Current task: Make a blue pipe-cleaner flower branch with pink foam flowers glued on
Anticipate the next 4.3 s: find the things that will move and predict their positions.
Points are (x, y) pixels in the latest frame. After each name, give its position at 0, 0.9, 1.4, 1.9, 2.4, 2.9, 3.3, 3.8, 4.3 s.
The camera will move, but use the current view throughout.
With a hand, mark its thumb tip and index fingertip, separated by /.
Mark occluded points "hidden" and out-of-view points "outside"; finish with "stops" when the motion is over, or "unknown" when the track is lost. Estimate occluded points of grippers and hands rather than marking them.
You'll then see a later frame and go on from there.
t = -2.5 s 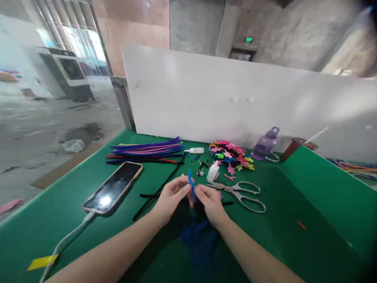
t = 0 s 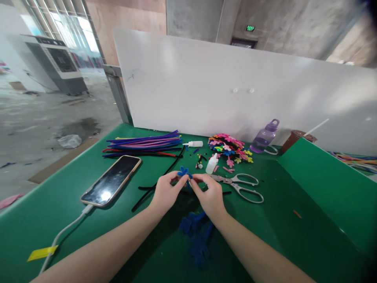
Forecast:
thin wooden stick: (189, 182) (189, 183) (189, 182) (182, 169) stops
right hand: (195, 180)/(191, 178) (194, 181)/(191, 182) (194, 181)/(191, 178) (192, 183)/(189, 187) (192, 178)/(190, 180) (191, 183)/(190, 188) (190, 181)/(191, 189) (190, 181)/(195, 189) (188, 184)/(190, 187)

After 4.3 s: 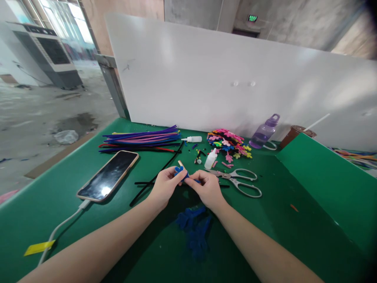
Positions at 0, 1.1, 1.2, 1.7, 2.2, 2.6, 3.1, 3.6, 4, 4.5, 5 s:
blue pipe-cleaner flower branch: (181, 172) (189, 172) (188, 171) (187, 167) (189, 175) (187, 175) (180, 167) (181, 167) (179, 165) (178, 166) (185, 162)
thin wooden stick: (181, 165) (180, 165) (180, 164) (189, 178) (181, 165) (181, 164) (187, 175) (188, 175) (186, 175) (186, 173) (187, 176)
left hand: (188, 172)/(185, 177) (190, 176)/(189, 179) (189, 175)/(187, 180) (188, 171)/(188, 175) (189, 176)/(193, 173) (191, 181)/(191, 178) (186, 171)/(185, 176) (188, 172)/(187, 174) (185, 169)/(183, 168) (185, 169)/(183, 169) (181, 165)/(182, 158)
right hand: (187, 179)/(189, 183) (191, 175)/(193, 184) (191, 176)/(194, 184) (191, 174)/(192, 181) (193, 178)/(197, 188) (193, 179)/(196, 189) (189, 175)/(191, 185) (187, 179)/(192, 188) (189, 175)/(190, 183) (187, 181)/(188, 185) (193, 172)/(192, 177)

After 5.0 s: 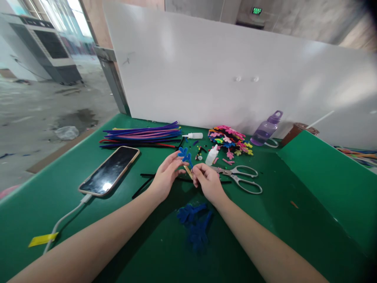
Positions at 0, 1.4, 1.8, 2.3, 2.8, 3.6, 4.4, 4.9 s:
blue pipe-cleaner flower branch: (186, 158) (191, 164) (196, 166) stops
thin wooden stick: (188, 172) (182, 161) (184, 165) stops
left hand: (182, 161)/(183, 154) (191, 172)/(189, 177) (195, 178)/(196, 182) (195, 181)/(195, 186) (195, 174)/(195, 178) (193, 170)/(196, 177) (190, 169)/(189, 176) (191, 172)/(189, 178)
right hand: (194, 167)/(193, 173) (195, 171)/(195, 158) (198, 166)/(197, 168) (197, 167)/(195, 167) (196, 167)/(195, 167) (197, 167)/(196, 167) (194, 170)/(192, 170) (194, 170)/(191, 173)

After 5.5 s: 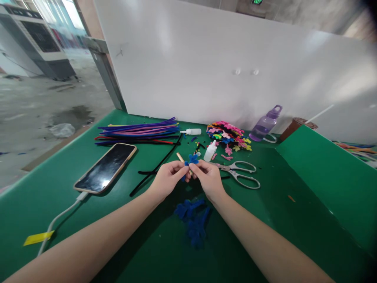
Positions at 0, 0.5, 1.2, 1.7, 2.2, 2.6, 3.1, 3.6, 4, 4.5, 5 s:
left hand: (189, 167)/(189, 173) (193, 170)/(195, 172) (191, 169)/(188, 174) (193, 171)/(190, 177) (193, 169)/(191, 174) (189, 164)/(190, 161) (186, 163)/(186, 163) (186, 163)/(186, 169) (186, 163)/(186, 168) (187, 164)/(187, 160) (186, 163)/(187, 164)
right hand: (192, 166)/(191, 171) (194, 163)/(195, 168) (195, 161)/(192, 168) (192, 163)/(191, 170) (198, 159)/(191, 163) (194, 163)/(192, 165) (189, 169)/(189, 166) (190, 166)/(189, 165) stops

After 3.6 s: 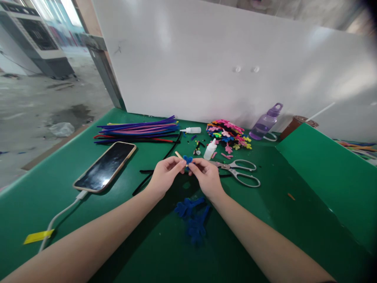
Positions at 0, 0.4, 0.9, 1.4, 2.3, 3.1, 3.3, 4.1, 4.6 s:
left hand: (186, 161)/(185, 167) (186, 161)/(186, 166) (187, 162)/(187, 159) (186, 161)/(187, 162) (187, 164)/(185, 163) (186, 164)/(187, 161) (186, 164)/(187, 161) (179, 157)/(178, 152) (185, 162)/(185, 162)

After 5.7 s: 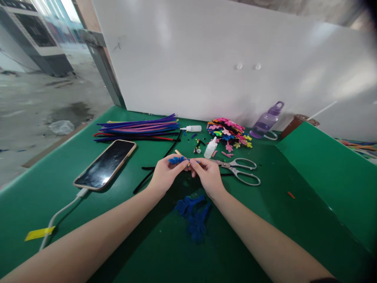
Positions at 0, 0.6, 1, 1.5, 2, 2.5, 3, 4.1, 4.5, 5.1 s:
blue pipe-cleaner flower branch: (178, 160) (179, 161) (178, 159) (178, 162) (178, 162) (177, 162) (177, 162) (178, 161) (177, 157) (174, 153)
left hand: (189, 162)/(187, 161) (187, 161)/(187, 161) (186, 159)/(186, 160) (187, 162)/(187, 161) (187, 161)/(186, 162) (187, 160)/(187, 162) (187, 160)/(187, 166) (188, 161)/(188, 162) (186, 159)/(184, 166) (181, 157)/(179, 164)
right hand: (192, 161)/(188, 163) (194, 159)/(195, 167) (194, 160)/(193, 166) (190, 165)/(191, 165) (194, 161)/(192, 159) (193, 160)/(194, 156) (194, 160)/(192, 161) (194, 161)/(192, 167) (190, 165)/(191, 170) (185, 168)/(186, 169)

